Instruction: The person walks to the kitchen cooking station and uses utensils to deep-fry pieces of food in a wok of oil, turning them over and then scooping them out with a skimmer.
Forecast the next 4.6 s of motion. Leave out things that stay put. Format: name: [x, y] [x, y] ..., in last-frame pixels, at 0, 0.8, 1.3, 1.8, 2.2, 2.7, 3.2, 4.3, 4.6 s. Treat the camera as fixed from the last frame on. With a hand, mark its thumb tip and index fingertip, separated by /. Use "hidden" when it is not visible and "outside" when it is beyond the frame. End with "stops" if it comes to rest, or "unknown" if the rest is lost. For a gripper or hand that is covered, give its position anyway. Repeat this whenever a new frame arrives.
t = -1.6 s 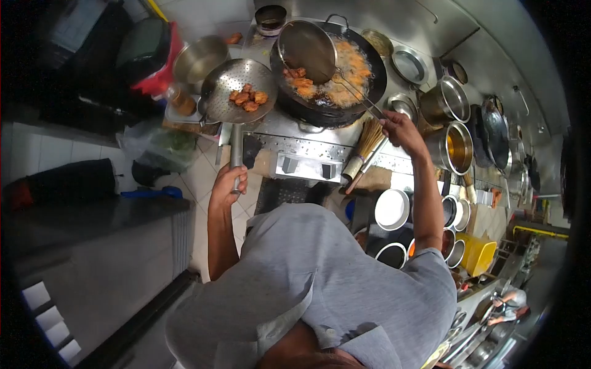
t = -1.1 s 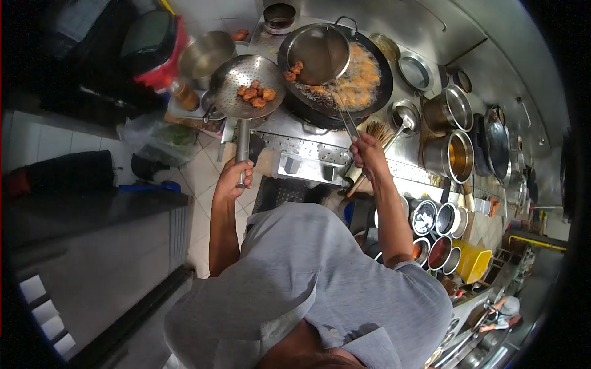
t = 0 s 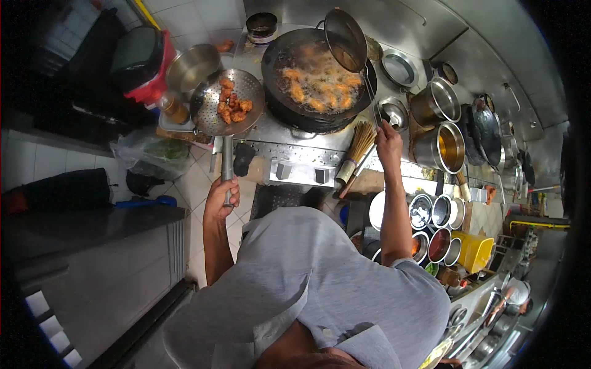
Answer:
perforated steel skimmer: [227, 101] [214, 111] [214, 111] [216, 109] [218, 106] [220, 105] [220, 107] [224, 102] [224, 101]
wire mesh strainer: [346, 41] [341, 65] [322, 69] [325, 69] [340, 57] [328, 48] [303, 58] [317, 64] [320, 69]
batch of dark brown fried chunks: [232, 105] [219, 114] [220, 115] [221, 112] [224, 109] [225, 109] [226, 111] [229, 105] [230, 104]
batch of golden chicken wings: [321, 81] [306, 81] [301, 82] [301, 82] [305, 79] [305, 85] stops
left hand: [234, 177]/[234, 177] [228, 187]/[227, 187] [226, 187]/[226, 188] [227, 184]/[226, 186] stops
right hand: [380, 125]/[382, 117] [384, 130]/[383, 129] [369, 135]/[370, 135] [371, 139]/[369, 138] [373, 129]/[371, 125] [378, 145]/[378, 132] [359, 134]/[355, 122] [356, 137]/[354, 135] [361, 148]/[357, 144]

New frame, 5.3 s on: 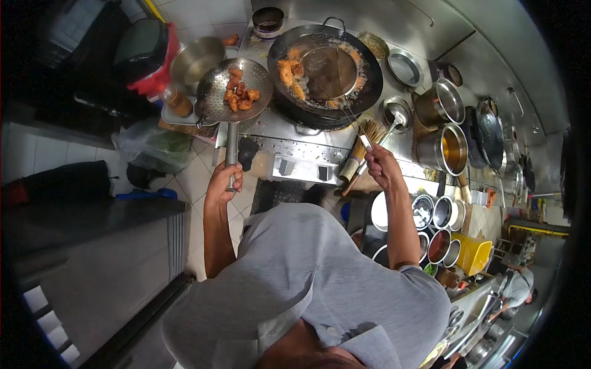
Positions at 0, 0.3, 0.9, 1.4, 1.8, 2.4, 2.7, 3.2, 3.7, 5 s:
perforated steel skimmer: [235, 90] [234, 88] [231, 85] [228, 91] [212, 95] [207, 99] [207, 98] [208, 95] stops
wire mesh strainer: [329, 73] [327, 68] [308, 60] [375, 50] [363, 71] [321, 74] [321, 74] [324, 75] [327, 76] [332, 75]
batch of dark brown fried chunks: [240, 94] [239, 92] [237, 88] [233, 94] [218, 98] [212, 101] [214, 101] [215, 98] stops
left hand: [238, 163]/[237, 163] [238, 161]/[236, 162] [237, 157]/[236, 158] [233, 167]/[233, 167] [223, 172]/[223, 171] [219, 173]/[220, 176] [219, 173]/[220, 176] [219, 170]/[220, 172] [221, 168]/[222, 168] [221, 166]/[223, 166]
right hand: [371, 146]/[369, 146] [368, 146]/[366, 145] [361, 158]/[357, 153] [397, 137]/[399, 129] [391, 140]/[388, 137] [363, 141]/[364, 141] [362, 142]/[364, 142] [368, 148]/[364, 144] [372, 152]/[368, 148] [401, 145]/[399, 132]

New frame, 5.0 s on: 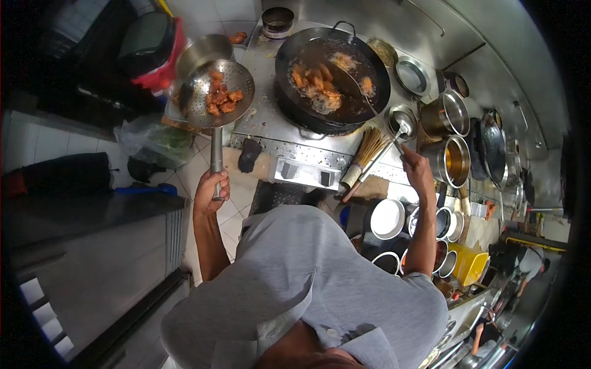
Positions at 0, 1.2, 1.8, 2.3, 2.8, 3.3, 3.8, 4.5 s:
perforated steel skimmer: [216, 93] [214, 95] [219, 94] [226, 89] [232, 90] [233, 96] stops
wire mesh strainer: [340, 81] [319, 57] [327, 72] [337, 74] [309, 61] [328, 74] [313, 67] [386, 64]
batch of dark brown fried chunks: [222, 98] [218, 99] [225, 98] [231, 94] [237, 93] [236, 98] [239, 98] [242, 97]
batch of golden chicken wings: [317, 83] [347, 85] stops
right hand: [405, 156]/[404, 143] [371, 134]/[367, 130] [362, 148]/[360, 146] [372, 163]/[366, 158] [370, 152]/[368, 136] [363, 156]/[360, 149] [349, 162]/[343, 156] [402, 143]/[407, 135]

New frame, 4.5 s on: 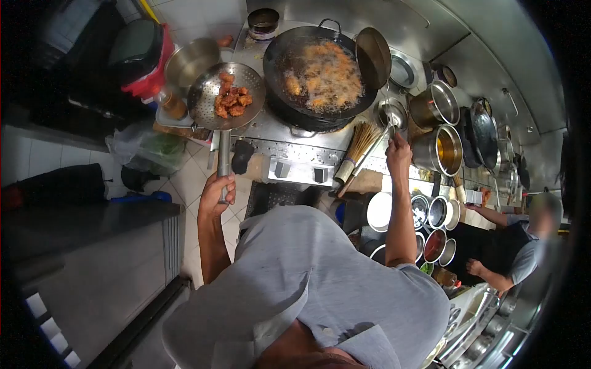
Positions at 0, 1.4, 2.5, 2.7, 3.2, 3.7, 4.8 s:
perforated steel skimmer: [226, 96] [216, 100] [213, 94] [213, 94] [212, 93] [215, 86] [366, 126]
wire mesh strainer: [373, 58] [323, 81] [338, 74] [340, 74] [355, 60] [446, 84] [449, 100]
batch of dark brown fried chunks: [232, 99] [222, 103] [221, 97] [222, 97] [222, 95] [229, 90] [374, 145]
batch of golden chicken wings: [324, 76] [303, 84] [315, 79] [314, 79] [321, 75] stops
left hand: [231, 173]/[231, 174] [223, 177]/[221, 183] [220, 172]/[220, 175] [220, 172]/[220, 175] [220, 173]/[220, 175] [219, 172]/[221, 172] [273, 166]/[274, 165]
right hand: [393, 135]/[397, 126] [377, 156]/[372, 149] [382, 156]/[378, 148] [382, 156]/[379, 147] [394, 151]/[397, 139] [431, 145]/[431, 147] [331, 264]/[332, 259]

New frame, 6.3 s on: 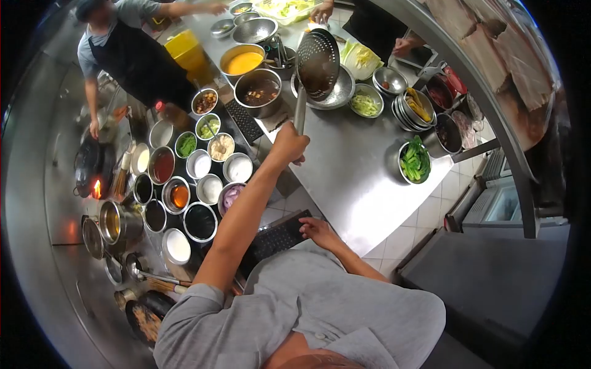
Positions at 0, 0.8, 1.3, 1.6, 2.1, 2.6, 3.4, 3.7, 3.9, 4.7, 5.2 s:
perforated steel skimmer: [318, 65] [146, 206] [137, 342] [128, 338] [112, 289] [115, 312] outside outside outside outside outside
long-handled steel ladle: [135, 268] [135, 268] [136, 268] [137, 263] [130, 273] [104, 287] [141, 331] [128, 322] [122, 315] [122, 320] [125, 327]
left hand: [307, 138]/[300, 134] [209, 286]/[198, 285] [193, 356]/[191, 358] [175, 351]/[175, 353] [147, 294]/[149, 294] [158, 322]/[158, 323] outside stops
right hand: [305, 225]/[301, 219] [269, 258]/[266, 253] [190, 283]/[192, 277] [188, 271]/[191, 267] [196, 270]/[200, 267] [162, 294]/[161, 291] [171, 323]/[161, 319] [167, 318]/[155, 311] [167, 314]/[154, 306] [163, 313]/[152, 305] [162, 313]/[151, 308]

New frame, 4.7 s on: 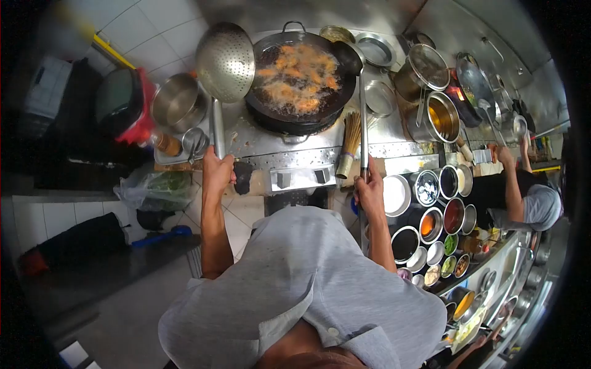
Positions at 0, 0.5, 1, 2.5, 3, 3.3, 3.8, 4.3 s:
perforated steel skimmer: [224, 63] [216, 65] [224, 69] [182, 118] [181, 122] [181, 120] [186, 115] [192, 111]
wire mesh strainer: [429, 67] [429, 67] [429, 67] [289, 64] [295, 72] [294, 74] [291, 65] [326, 52]
long-handled steel ladle: [348, 58] [332, 51] [378, 95] [373, 107] stops
left hand: [230, 154]/[226, 151] [226, 154]/[221, 152] [233, 159]/[229, 157] [221, 200]/[216, 199] [221, 201]/[216, 200] [220, 200]/[216, 199] [222, 198]/[218, 195] [225, 195]/[220, 193]
right hand: [358, 178]/[368, 155] [355, 168]/[361, 145] [360, 180]/[374, 163] [360, 136]/[357, 127] [350, 136]/[348, 131] [349, 141]/[347, 135] [352, 141]/[351, 130] [375, 143]/[375, 132]

